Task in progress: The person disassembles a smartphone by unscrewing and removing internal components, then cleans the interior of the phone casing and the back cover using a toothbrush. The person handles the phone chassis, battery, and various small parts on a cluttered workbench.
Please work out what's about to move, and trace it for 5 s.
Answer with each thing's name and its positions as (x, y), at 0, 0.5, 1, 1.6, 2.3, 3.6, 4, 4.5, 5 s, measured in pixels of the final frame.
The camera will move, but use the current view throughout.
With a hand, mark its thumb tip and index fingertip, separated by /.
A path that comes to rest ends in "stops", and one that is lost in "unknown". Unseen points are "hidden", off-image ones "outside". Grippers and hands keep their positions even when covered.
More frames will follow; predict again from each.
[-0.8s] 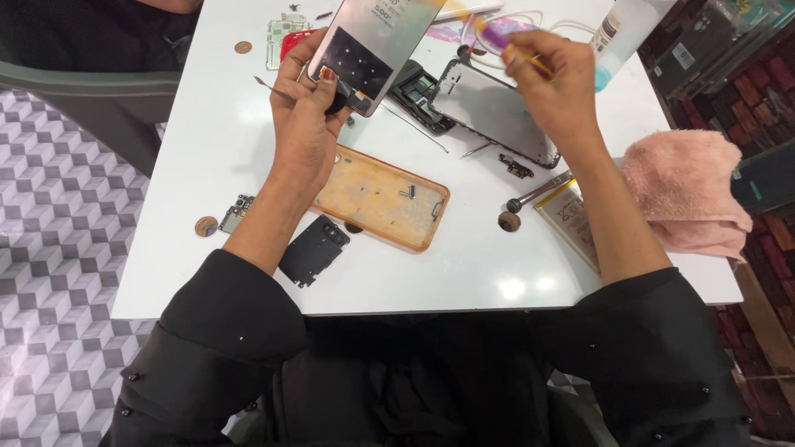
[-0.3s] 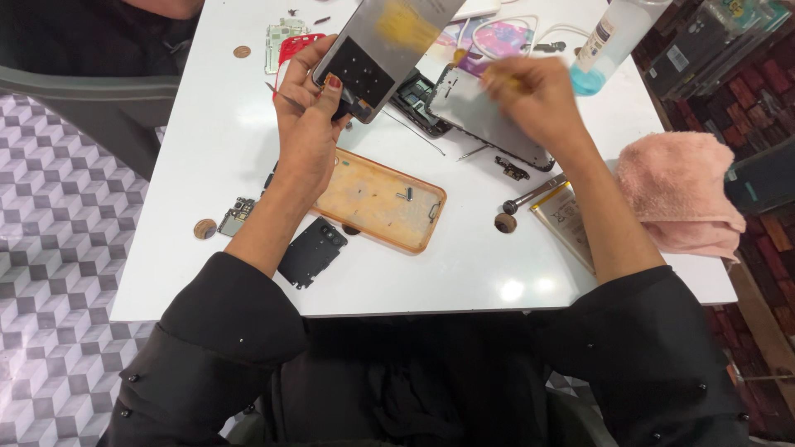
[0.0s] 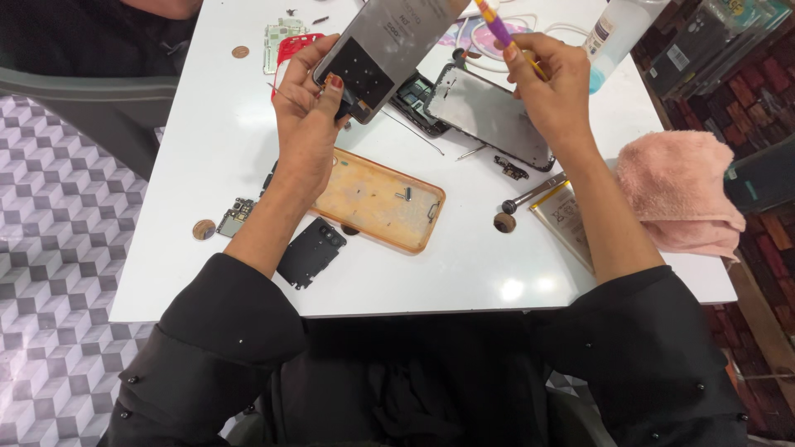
yellow and purple toothbrush: (499, 30) (432, 81) (430, 90) (435, 91) (428, 111) (440, 89) (434, 103) (547, 9) (526, 22)
phone display panel with silver back: (389, 50) (394, 51) (394, 60) (404, 91) (405, 94) (344, 42) (356, 40) (416, 48) (443, 95)
thin metal pry tool: (282, 94) (294, 97) (306, 101) (318, 67) (324, 68) hidden hidden hidden (320, 86)
left hand: (341, 78)/(338, 44) (346, 83)/(344, 42) (364, 103)/(349, 51) (362, 131)/(377, 107) (411, 142)/(367, 86) (371, 91)/(302, 52) (377, 96)/(314, 53) (375, 86)/(365, 75) (375, 84)/(393, 96)
right hand: (501, 56)/(494, 52) (462, 94)/(456, 84) (459, 103)/(453, 92) (465, 103)/(453, 89) (461, 127)/(442, 105) (474, 111)/(464, 101) (475, 119)/(463, 108) (552, 24)/(532, 32) (530, 47)/(518, 46)

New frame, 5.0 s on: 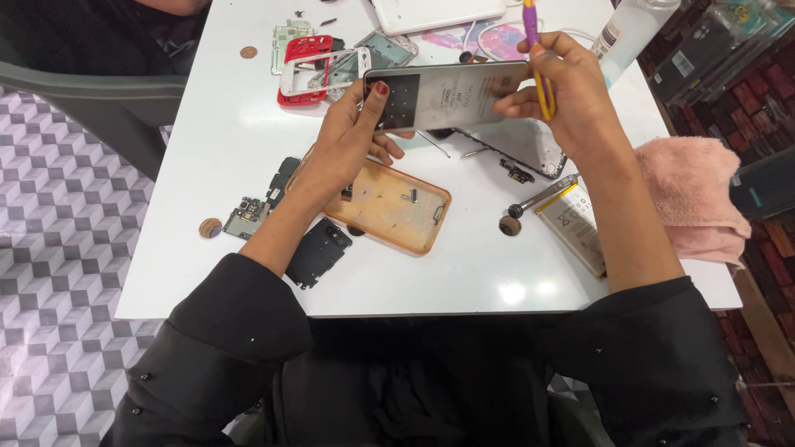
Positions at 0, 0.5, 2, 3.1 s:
yellow and purple toothbrush: (530, 25) (572, 21) (562, 14) (475, 48)
phone display panel with silver back: (447, 97) (478, 100) (413, 113) (412, 144)
black-edged phone chassis frame: (515, 137) (515, 137) (521, 57) (428, 103)
thin metal pry tool: (325, 87) hidden (320, 55) hidden
left hand: (381, 86)/(398, 98) (350, 73)/(354, 57) (362, 121)/(363, 85) (351, 119)/(358, 89)
right hand: (534, 50)/(523, 49) (575, 49)/(571, 51) (557, 52)/(563, 21) (492, 79)/(480, 69)

